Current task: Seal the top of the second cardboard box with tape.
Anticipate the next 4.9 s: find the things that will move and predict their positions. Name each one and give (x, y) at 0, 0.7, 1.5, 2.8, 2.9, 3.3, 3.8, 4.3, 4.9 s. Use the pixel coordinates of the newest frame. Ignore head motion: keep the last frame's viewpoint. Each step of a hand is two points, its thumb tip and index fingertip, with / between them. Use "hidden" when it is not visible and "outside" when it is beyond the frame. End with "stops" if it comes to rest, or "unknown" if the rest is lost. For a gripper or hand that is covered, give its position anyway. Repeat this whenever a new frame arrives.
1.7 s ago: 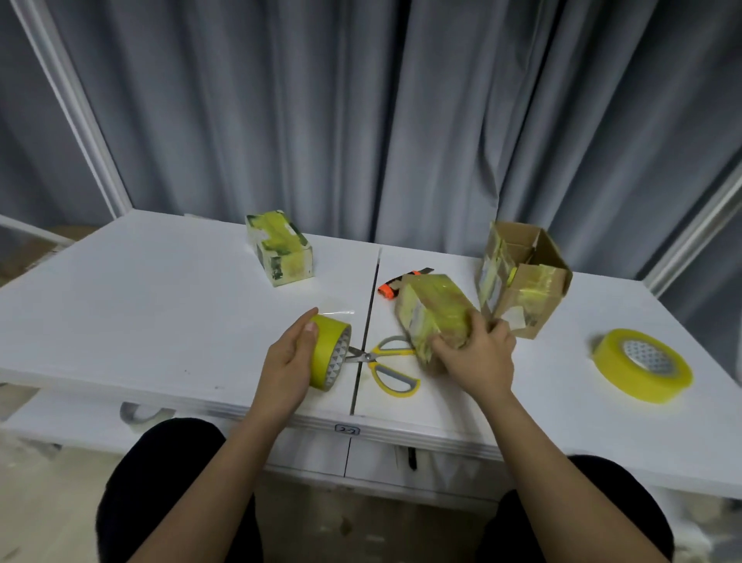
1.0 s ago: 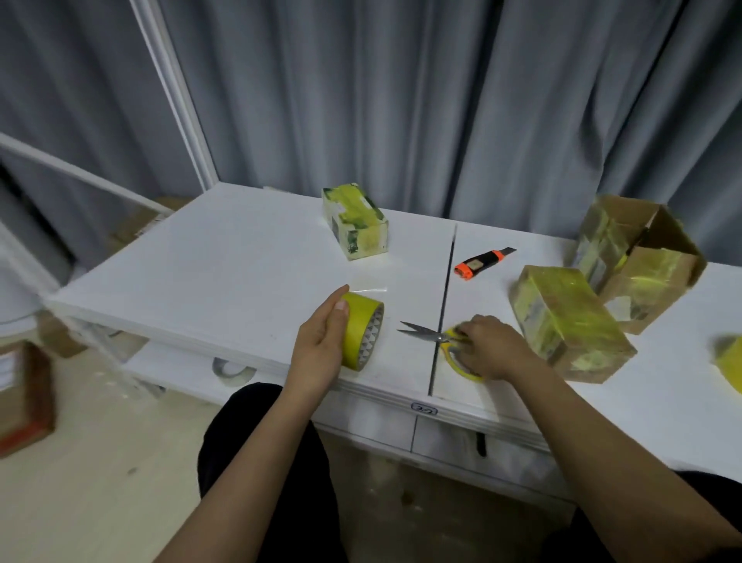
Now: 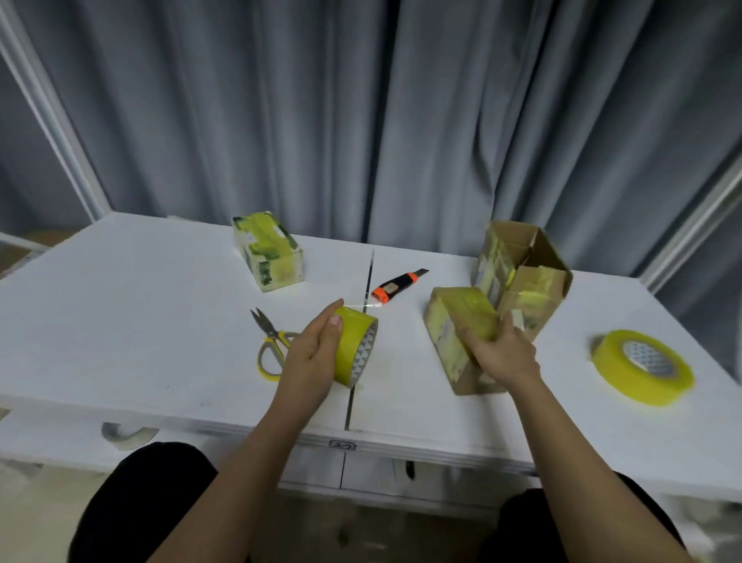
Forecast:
small yellow tape roll: (354, 346) (318, 345) (348, 332) (359, 269) (372, 260) (354, 259) (329, 288) (327, 319) (330, 315)
closed taped brown cardboard box: (467, 339) (389, 341) (386, 364) stops
left hand: (333, 317)/(343, 301) (295, 315)/(307, 296) (334, 297)/(349, 283) (361, 239)/(364, 260) (369, 256)/(381, 264) (373, 239)/(331, 258) (356, 264)/(331, 278) (365, 296)/(341, 309) (373, 301)/(347, 300)
right hand: (461, 325)/(504, 311) (375, 354)/(409, 308) (423, 317)/(419, 306) (375, 226)/(378, 229) (376, 212)/(380, 215) (420, 216)/(425, 219) (457, 274)/(460, 277) (449, 310)/(449, 327) (449, 317)/(448, 329)

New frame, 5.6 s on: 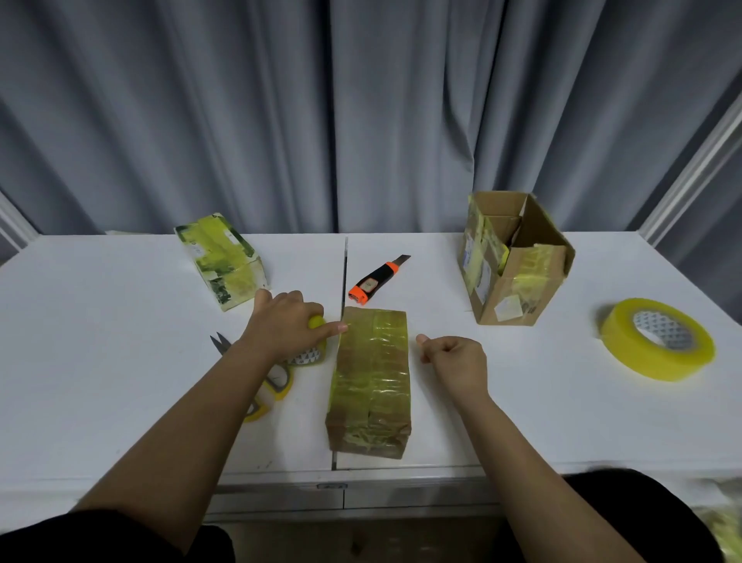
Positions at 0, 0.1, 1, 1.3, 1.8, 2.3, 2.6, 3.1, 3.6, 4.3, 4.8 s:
small yellow tape roll: (303, 342) (304, 343) (307, 342) (335, 368) (362, 386) (379, 380) (374, 325) (403, 346) (424, 402) (366, 335) (355, 335)
closed taped brown cardboard box: (370, 382) (370, 382) (385, 367) (387, 329) (378, 325) (385, 324) (367, 350) (365, 337) (375, 338) (357, 353) (347, 352)
left hand: (346, 322)/(318, 324) (345, 322)/(319, 324) (337, 315)/(315, 326) (335, 336)/(330, 357) (356, 364)/(356, 385) (340, 336)/(352, 301) (339, 348)/(333, 331) (373, 385)/(333, 339) (378, 387)/(347, 309) (319, 333)/(330, 317) (355, 379)/(305, 314)
right hand: (421, 334)/(422, 359) (417, 332)/(422, 356) (379, 320)/(380, 324) (379, 293)/(380, 279) (389, 342)/(383, 340) (398, 341)/(384, 365) (373, 309)/(380, 277) (382, 301)/(382, 301) (399, 362)/(387, 354) (370, 315)/(366, 291) (352, 285)/(353, 311)

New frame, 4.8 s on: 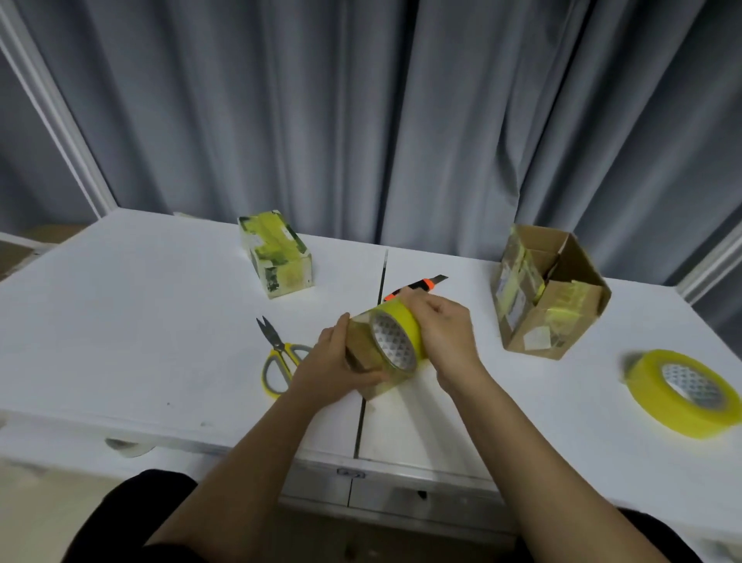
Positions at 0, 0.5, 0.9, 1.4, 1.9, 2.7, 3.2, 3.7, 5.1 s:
small yellow tape roll: (398, 334) (424, 406) (416, 405) (381, 307) (435, 382) (419, 411) (411, 327) (402, 330) (393, 400)
closed taped brown cardboard box: (383, 352) (407, 341) (413, 344) (385, 353) (403, 341) (415, 343) (395, 361) (398, 366) (410, 345)
left hand: (386, 377)/(347, 311) (392, 389)/(352, 308) (394, 388)/(404, 324) (376, 348)/(369, 313) (390, 379)/(357, 309) (393, 372)/(406, 320) (365, 323)/(381, 324) (391, 392)/(354, 320) (366, 354)/(382, 314)
right hand: (402, 289)/(398, 312) (414, 352)/(437, 385) (412, 356)/(423, 390) (388, 277)/(383, 287) (430, 326)/(444, 365) (415, 361)/(425, 396) (418, 311)/(426, 284) (408, 290)/(408, 285) (414, 352)/(392, 334)

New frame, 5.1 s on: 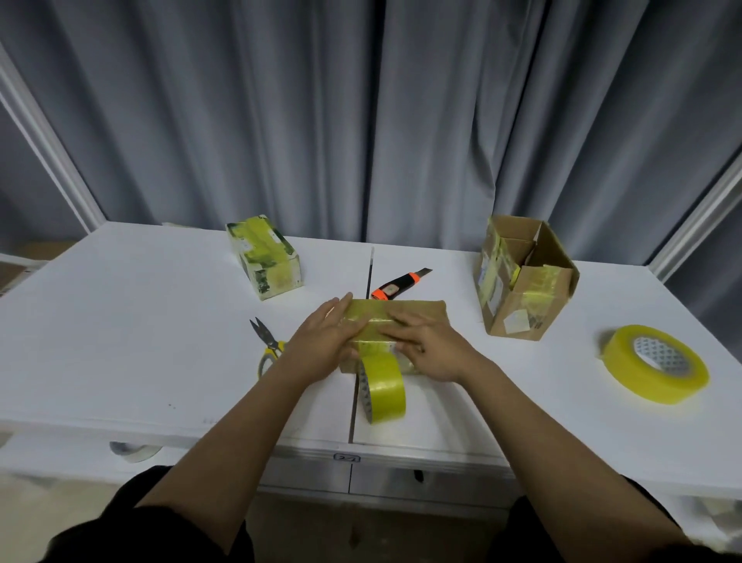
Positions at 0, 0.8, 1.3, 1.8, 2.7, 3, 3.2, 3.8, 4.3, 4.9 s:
small yellow tape roll: (381, 387) (335, 402) (322, 390) (314, 399) (311, 393) (311, 393) (311, 393) (325, 383) stops
yellow and grey scissors: (275, 351) (275, 351) (275, 351) (275, 351) (277, 338) (289, 296) (321, 288) (405, 348) (414, 395) (406, 389)
left hand: (355, 346)/(367, 308) (338, 357)/(310, 385) (318, 345)/(313, 377) (310, 351)/(317, 365) (262, 350)/(262, 347) (279, 339)/(274, 338) (296, 337)/(305, 334) (331, 341)/(322, 325) (332, 362)/(349, 307) (329, 379)/(344, 312)
right hand: (399, 341)/(378, 325) (387, 347)/(362, 308) (376, 342)/(363, 302) (371, 345)/(364, 299) (316, 346)/(307, 346) (304, 294)/(303, 295) (307, 292)/(331, 288) (392, 353)/(402, 359) (392, 398)/(421, 403) (382, 386)/(391, 382)

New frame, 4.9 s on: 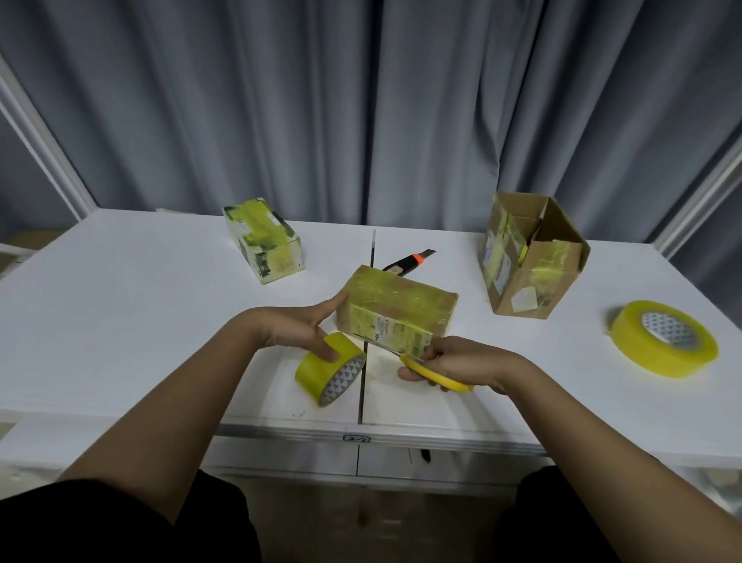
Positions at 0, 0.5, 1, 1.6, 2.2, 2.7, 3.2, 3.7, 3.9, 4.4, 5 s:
yellow and grey scissors: (417, 367) (416, 355) (414, 371) (404, 370) (392, 360) (399, 362) (419, 383) stops
left hand: (337, 359)/(350, 293) (347, 340)/(348, 296) (344, 348)/(344, 297) (337, 361)/(344, 299) (338, 363)/(345, 300) (339, 360)/(344, 299) (346, 359)/(347, 298) (347, 353)/(344, 294) (346, 351)/(345, 293) (348, 350)/(344, 294) (353, 351)/(346, 293)
right hand: (393, 364)/(402, 360) (392, 354)/(404, 354) (391, 371)/(403, 377) (382, 369)/(392, 374) (370, 363)/(401, 375) (382, 367)/(412, 368) (419, 352)/(432, 362) (357, 314)/(355, 287) (359, 318)/(359, 285) (357, 304)/(348, 283) (372, 332)/(354, 280)

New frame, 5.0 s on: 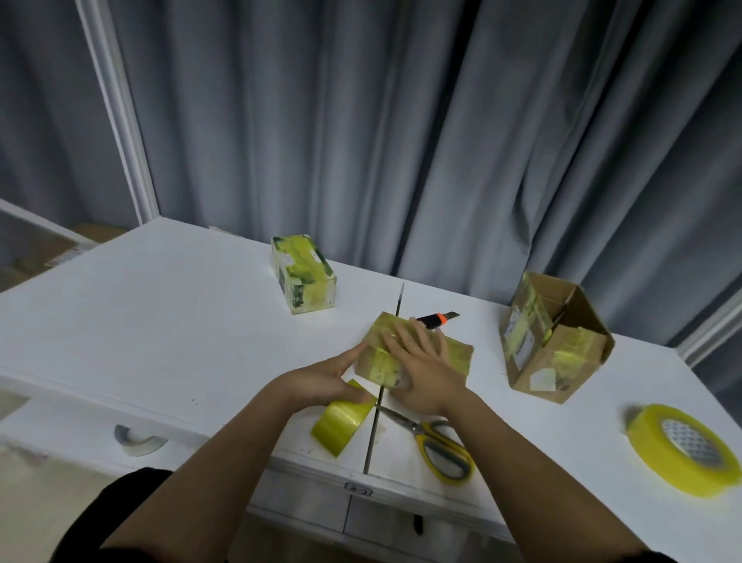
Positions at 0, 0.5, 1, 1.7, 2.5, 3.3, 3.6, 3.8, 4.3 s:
small yellow tape roll: (343, 418) (335, 433) (337, 413) (307, 355) (319, 343) (280, 351) (259, 354) (265, 362) (286, 369)
left hand: (374, 397)/(376, 339) (352, 419)/(343, 356) (340, 420)/(366, 358) (319, 377)/(336, 326) (332, 360)/(335, 306) (298, 363)/(295, 332) (280, 367)/(284, 351) (280, 379)/(289, 363) (285, 390)/(297, 367)
right hand: (392, 381)/(383, 328) (352, 387)/(344, 394) (368, 389)/(369, 369) (354, 347)/(348, 345) (371, 339)/(361, 339) (329, 353)/(321, 359) (314, 376)/(307, 370) (312, 411)/(313, 387) (404, 375)/(412, 335)

